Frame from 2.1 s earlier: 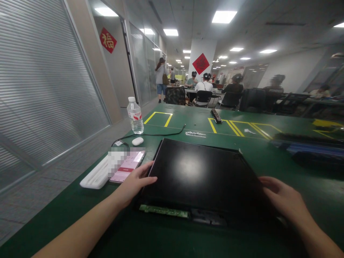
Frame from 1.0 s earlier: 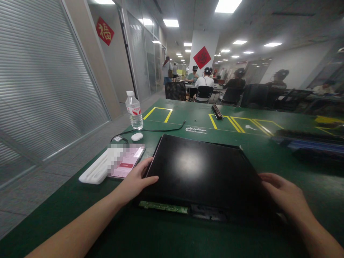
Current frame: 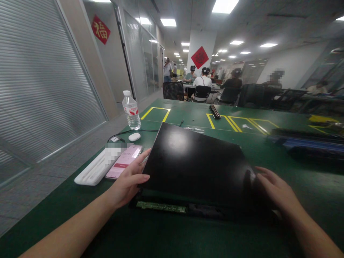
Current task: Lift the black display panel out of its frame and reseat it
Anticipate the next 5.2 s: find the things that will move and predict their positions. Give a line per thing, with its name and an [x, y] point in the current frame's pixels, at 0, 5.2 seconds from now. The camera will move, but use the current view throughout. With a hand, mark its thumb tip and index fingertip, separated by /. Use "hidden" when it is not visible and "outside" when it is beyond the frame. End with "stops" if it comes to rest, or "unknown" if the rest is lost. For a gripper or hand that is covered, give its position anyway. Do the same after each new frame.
left hand: [152, 175]/[155, 148] [157, 195]/[162, 170]

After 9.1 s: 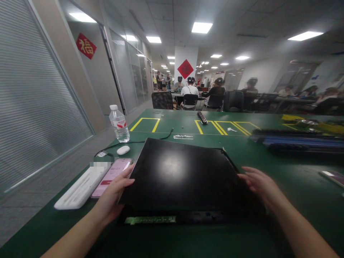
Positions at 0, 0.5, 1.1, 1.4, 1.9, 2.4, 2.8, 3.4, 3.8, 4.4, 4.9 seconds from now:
black display panel: [184, 173] [186, 175] [187, 175] [187, 174] [188, 176] [188, 176] [187, 175] [188, 176] stops
left hand: [137, 177]/[139, 159] [141, 178]/[143, 163] [143, 181]/[146, 166] [143, 182]/[146, 166] [145, 183]/[144, 166] [145, 182]/[143, 166] [144, 176]/[144, 164] [146, 183]/[143, 170] [145, 184]/[144, 173] [145, 184]/[145, 175] [144, 195]/[149, 176]

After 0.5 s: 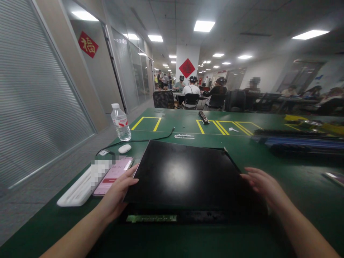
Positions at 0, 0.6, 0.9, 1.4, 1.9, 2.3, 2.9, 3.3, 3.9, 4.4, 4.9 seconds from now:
left hand: [142, 177]/[145, 162] [144, 180]/[147, 164] [145, 181]/[147, 165] [146, 182]/[145, 165] [146, 181]/[144, 164] [146, 175]/[146, 163] [147, 182]/[145, 169] [146, 183]/[145, 172] [146, 183]/[146, 174] [145, 194]/[150, 174] [136, 210]/[150, 181]

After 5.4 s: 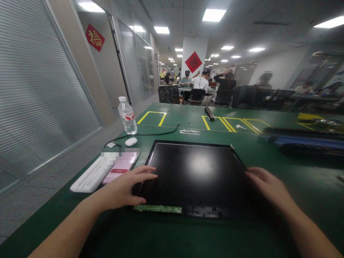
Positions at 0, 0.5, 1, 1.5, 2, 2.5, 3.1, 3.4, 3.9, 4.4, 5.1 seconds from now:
left hand: [142, 201]/[157, 179] [141, 201]/[158, 180] [139, 200]/[155, 180] [139, 200]/[153, 184] [139, 200]/[152, 185] [139, 198]/[152, 185] [146, 180]/[151, 175] [144, 176]/[149, 173] [142, 177]/[150, 172] [143, 176]/[149, 172] [142, 176]/[150, 163]
right hand: [248, 172]/[247, 172] [249, 172]/[247, 172] [248, 172]/[247, 172] [248, 172]/[247, 172] [249, 172]/[247, 172] [248, 172]/[247, 172] [248, 173]/[247, 172] [248, 173]/[247, 172] [248, 173]/[247, 172] [253, 170]/[251, 168] [265, 165]/[253, 163]

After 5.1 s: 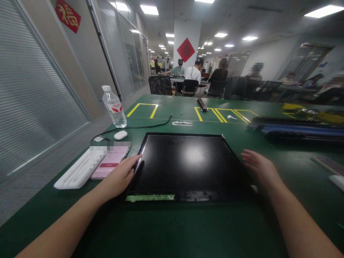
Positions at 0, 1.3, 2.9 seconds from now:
left hand: [134, 169]/[142, 156] [145, 167]/[145, 154] [141, 165]/[142, 143]
right hand: [252, 151]/[241, 151] [237, 162]/[235, 159] [236, 157]/[237, 158]

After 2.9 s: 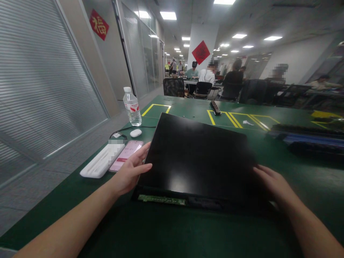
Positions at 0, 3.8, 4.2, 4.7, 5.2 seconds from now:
black display panel: [200, 158] [241, 146] [222, 152] [215, 135] [207, 151]
left hand: [155, 164]/[156, 142] [152, 154]/[151, 145] [152, 156]/[152, 144] [151, 158]/[147, 144] [157, 168]/[156, 156]
right hand: [253, 167]/[253, 167] [284, 166]/[284, 162] [276, 167]/[276, 157] [266, 169]/[270, 154] [258, 167]/[260, 158]

